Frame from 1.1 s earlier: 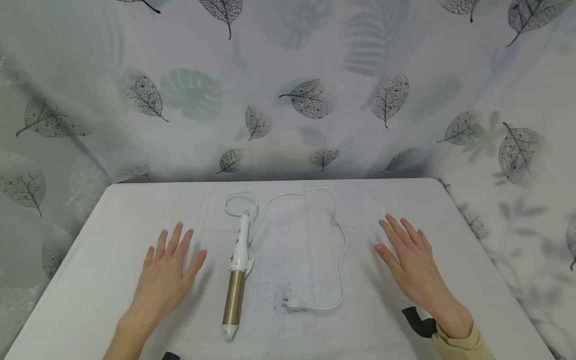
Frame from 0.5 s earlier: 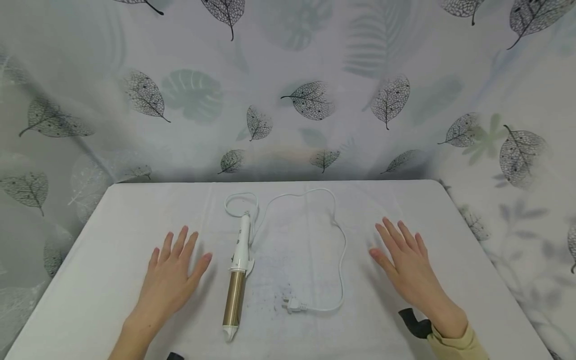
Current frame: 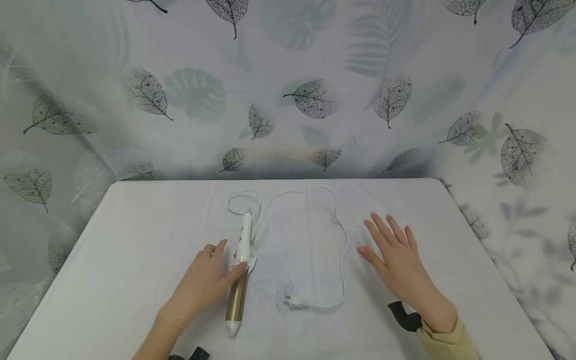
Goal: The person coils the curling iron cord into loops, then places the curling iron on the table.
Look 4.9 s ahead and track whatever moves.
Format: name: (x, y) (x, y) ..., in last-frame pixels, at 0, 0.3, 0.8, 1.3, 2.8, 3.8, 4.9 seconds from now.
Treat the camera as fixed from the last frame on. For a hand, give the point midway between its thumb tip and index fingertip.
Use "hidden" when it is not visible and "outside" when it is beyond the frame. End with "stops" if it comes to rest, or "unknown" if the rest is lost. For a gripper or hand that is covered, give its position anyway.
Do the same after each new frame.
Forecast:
white and gold curling iron with cord: (241, 263) (241, 264) (239, 259) (229, 241) (249, 259) (261, 290) (248, 273)
left hand: (236, 253) (245, 273) (239, 268) (229, 249) (261, 267) (270, 303) (253, 286)
right hand: (363, 237) (343, 237) (328, 244) (323, 245) (304, 244) (310, 251) (325, 244)

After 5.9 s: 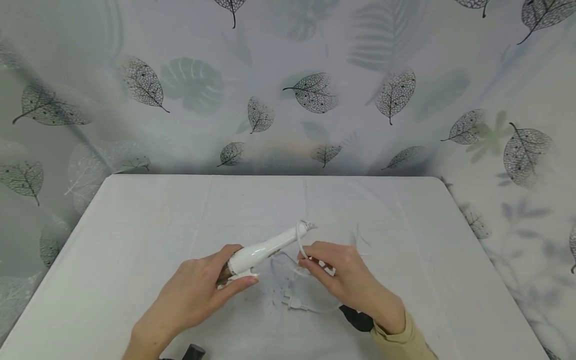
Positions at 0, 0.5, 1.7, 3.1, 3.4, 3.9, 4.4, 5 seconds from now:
white and gold curling iron with cord: (243, 261) (244, 262) (254, 295) (242, 262) (237, 258) (241, 260) (250, 275) (254, 287)
left hand: (252, 271) (254, 272) (264, 312) (249, 278) (245, 270) (252, 272) (258, 291) (264, 305)
right hand: (302, 265) (300, 268) (311, 257) (308, 259) (302, 262) (299, 277) (308, 261) (313, 255)

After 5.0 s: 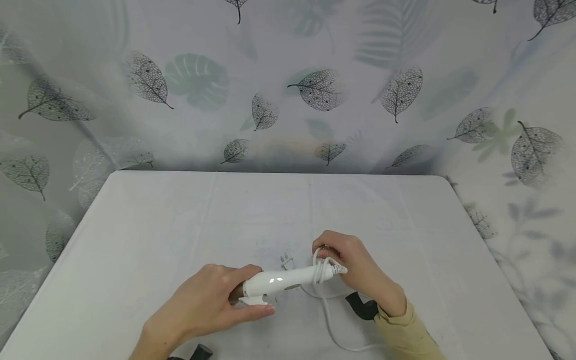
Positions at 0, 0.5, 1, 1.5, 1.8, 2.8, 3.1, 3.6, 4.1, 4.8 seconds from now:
white and gold curling iron with cord: (257, 285) (263, 290) (259, 285) (257, 279) (254, 279) (249, 264) (250, 261) (248, 255) (248, 256) (248, 263)
left hand: (268, 303) (272, 309) (264, 304) (261, 297) (259, 298) (252, 278) (254, 274) (256, 262) (257, 264) (259, 273)
right hand: (317, 254) (320, 253) (322, 256) (323, 256) (320, 256) (313, 261) (316, 266) (297, 274) (299, 273) (297, 266)

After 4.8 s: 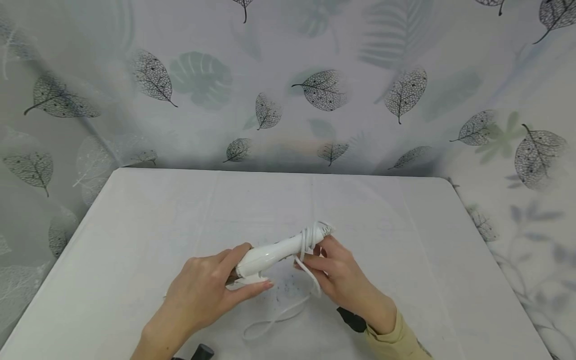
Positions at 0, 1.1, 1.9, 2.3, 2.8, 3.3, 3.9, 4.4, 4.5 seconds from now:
white and gold curling iron with cord: (251, 262) (251, 272) (259, 290) (258, 293) (257, 294) (258, 283) (237, 255) (247, 260) (247, 259)
left hand: (262, 272) (265, 288) (270, 310) (266, 312) (261, 312) (263, 300) (248, 267) (256, 271) (256, 272)
right hand: (300, 265) (317, 263) (320, 265) (329, 269) (332, 265) (321, 266) (303, 273) (288, 286) (287, 287)

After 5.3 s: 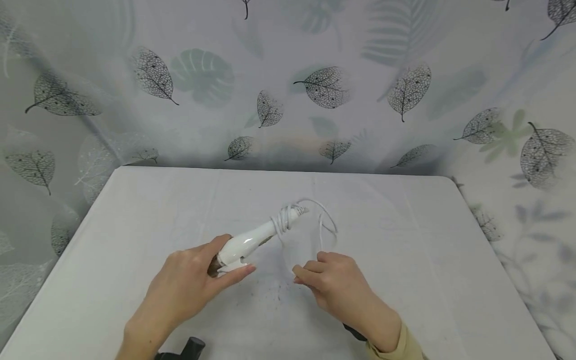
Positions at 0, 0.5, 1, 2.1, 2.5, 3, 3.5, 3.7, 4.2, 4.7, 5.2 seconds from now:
white and gold curling iron with cord: (232, 252) (248, 271) (255, 279) (269, 300) (266, 294) (270, 291) (273, 296) (272, 291) (264, 276) (258, 266) (247, 256)
left hand: (244, 264) (262, 285) (267, 298) (280, 319) (275, 313) (276, 310) (276, 314) (276, 310) (268, 294) (264, 282) (257, 267)
right hand: (299, 280) (303, 277) (313, 259) (316, 253) (320, 247) (330, 237) (331, 239) (330, 240) (325, 246) (314, 263) (307, 271)

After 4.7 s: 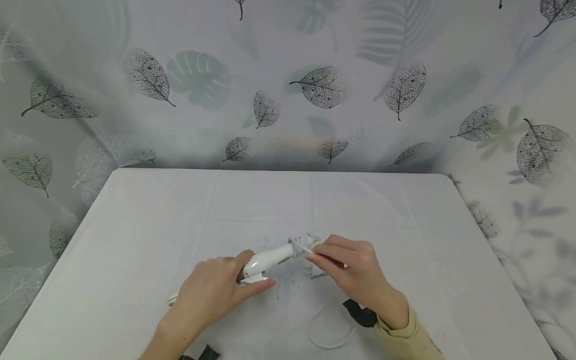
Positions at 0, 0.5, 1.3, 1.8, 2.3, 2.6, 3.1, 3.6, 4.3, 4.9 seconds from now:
white and gold curling iron with cord: (255, 265) (244, 256) (239, 249) (253, 261) (266, 274) (275, 287) (272, 291) (270, 280) (255, 258) (245, 248)
left hand: (261, 282) (254, 267) (251, 258) (264, 275) (276, 292) (281, 303) (274, 307) (272, 297) (262, 271) (254, 261)
right hand: (311, 262) (304, 270) (307, 268) (309, 260) (312, 247) (313, 244) (324, 239) (325, 248) (305, 258) (304, 257)

